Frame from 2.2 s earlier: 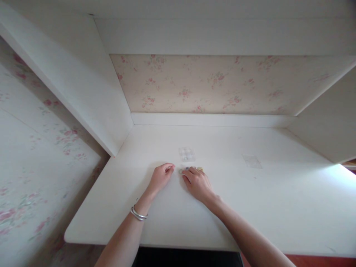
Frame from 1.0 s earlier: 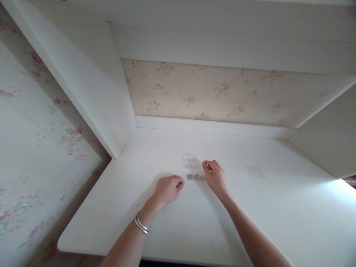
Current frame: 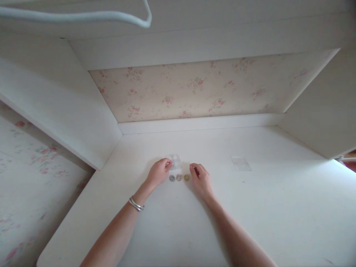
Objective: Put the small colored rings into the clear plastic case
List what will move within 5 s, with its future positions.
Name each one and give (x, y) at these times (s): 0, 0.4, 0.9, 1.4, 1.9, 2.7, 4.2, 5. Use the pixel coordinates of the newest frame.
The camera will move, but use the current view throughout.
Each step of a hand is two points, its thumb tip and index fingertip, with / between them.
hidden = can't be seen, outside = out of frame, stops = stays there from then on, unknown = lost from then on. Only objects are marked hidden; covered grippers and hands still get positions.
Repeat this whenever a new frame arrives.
left hand: (172, 164)/(172, 165) (163, 171)/(163, 172) (162, 176)/(164, 178) (162, 176)/(164, 179) (162, 178)/(165, 180) (164, 180)/(166, 182) (176, 164)/(178, 164) (165, 178)/(168, 178)
right hand: (192, 167)/(189, 168) (191, 168)/(187, 169) (173, 182)/(170, 182) (172, 181)/(171, 181) (175, 176)/(174, 174) (188, 168)/(188, 169) (189, 170)/(185, 172) (174, 183)/(172, 183)

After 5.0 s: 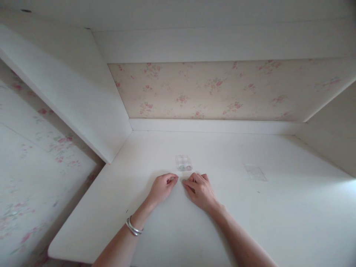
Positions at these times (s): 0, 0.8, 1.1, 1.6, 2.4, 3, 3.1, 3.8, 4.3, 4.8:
left hand: (177, 178)/(179, 179) (177, 179)/(180, 181) (180, 183)/(182, 181) (182, 187)/(184, 187) (180, 178)/(183, 179) (188, 165)/(190, 163) (186, 167)/(188, 165) (185, 186)/(187, 184) (186, 187)/(185, 188) (183, 184)/(184, 187)
right hand: (186, 185)/(183, 185) (187, 186)/(185, 187) (191, 180)/(187, 180) (193, 166)/(190, 165) (187, 190)/(184, 187) (189, 185)/(188, 189) (190, 183)/(188, 186) (194, 168)/(191, 166) (201, 165)/(197, 166) (202, 165)/(198, 167)

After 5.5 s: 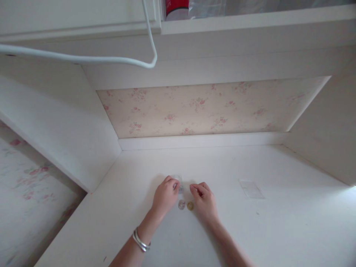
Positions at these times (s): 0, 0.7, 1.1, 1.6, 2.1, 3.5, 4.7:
pink ring: (182, 204) (181, 205) (181, 208) (181, 209) hidden hidden (172, 183)
left hand: (178, 183)/(180, 186) (180, 208)/(183, 209) (181, 211)/(182, 213) (168, 179)/(170, 180) (165, 190)/(167, 189) (172, 214)/(177, 216) (171, 202)/(172, 203)
right hand: (192, 186)/(189, 189) (192, 187)/(188, 189) (191, 188)/(187, 190) (184, 201)/(181, 203) (182, 210)/(179, 213) (172, 181)/(170, 181) (181, 211)/(180, 216)

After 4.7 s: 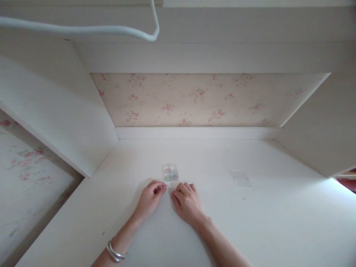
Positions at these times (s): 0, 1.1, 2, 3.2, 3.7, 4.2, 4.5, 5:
left hand: (165, 186)/(167, 187) (170, 188)/(172, 188) (173, 198)/(175, 200) (167, 187)/(168, 190) (165, 165)/(165, 167) (161, 174)/(161, 179) (162, 187)/(163, 193) (160, 185)/(162, 192)
right hand: (174, 194)/(174, 199) (178, 190)/(175, 192) (181, 185)/(179, 185) (172, 200)/(171, 202) (172, 202)/(172, 206) (172, 202)/(170, 205) (172, 200)/(169, 203) (170, 171)/(167, 171)

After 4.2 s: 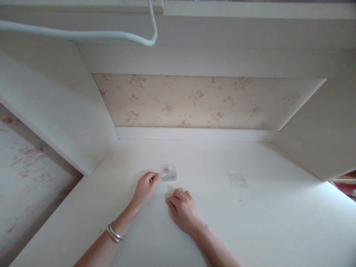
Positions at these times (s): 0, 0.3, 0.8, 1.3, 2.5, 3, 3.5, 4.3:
left hand: (159, 174)/(159, 179) (160, 186)/(161, 192) (158, 185)/(159, 192) (158, 185)/(160, 192) (182, 192)/(184, 192) (182, 192)/(184, 195) (173, 168)/(173, 170) (180, 193)/(182, 193)
right hand: (169, 201)/(167, 204) (169, 199)/(166, 202) (167, 171)/(165, 171) (174, 172)/(172, 172) (189, 179)/(186, 181) (189, 180)/(186, 181) (182, 194)/(180, 192) (184, 186)/(181, 189)

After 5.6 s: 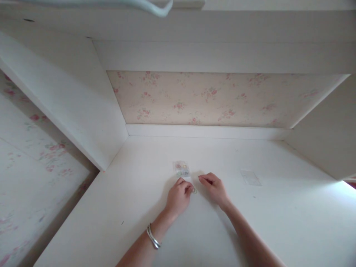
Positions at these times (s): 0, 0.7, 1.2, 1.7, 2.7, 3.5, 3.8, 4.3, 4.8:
yellow ring: (194, 190) (188, 175) (185, 166) stops
left hand: (192, 187)/(194, 190) (186, 163)/(186, 164) (185, 177)/(185, 178) (194, 198)/(196, 199) (190, 194)/(191, 195) (182, 161)/(182, 163) (174, 171)/(172, 170) (180, 181)/(179, 174) (180, 185)/(182, 181)
right hand: (200, 178)/(198, 179) (200, 189)/(195, 190) (200, 186)/(196, 187) (197, 182)/(193, 182) (203, 186)/(199, 187) (203, 184)/(198, 186) (202, 185)/(197, 187) (238, 180)/(245, 175) (240, 179)/(242, 177)

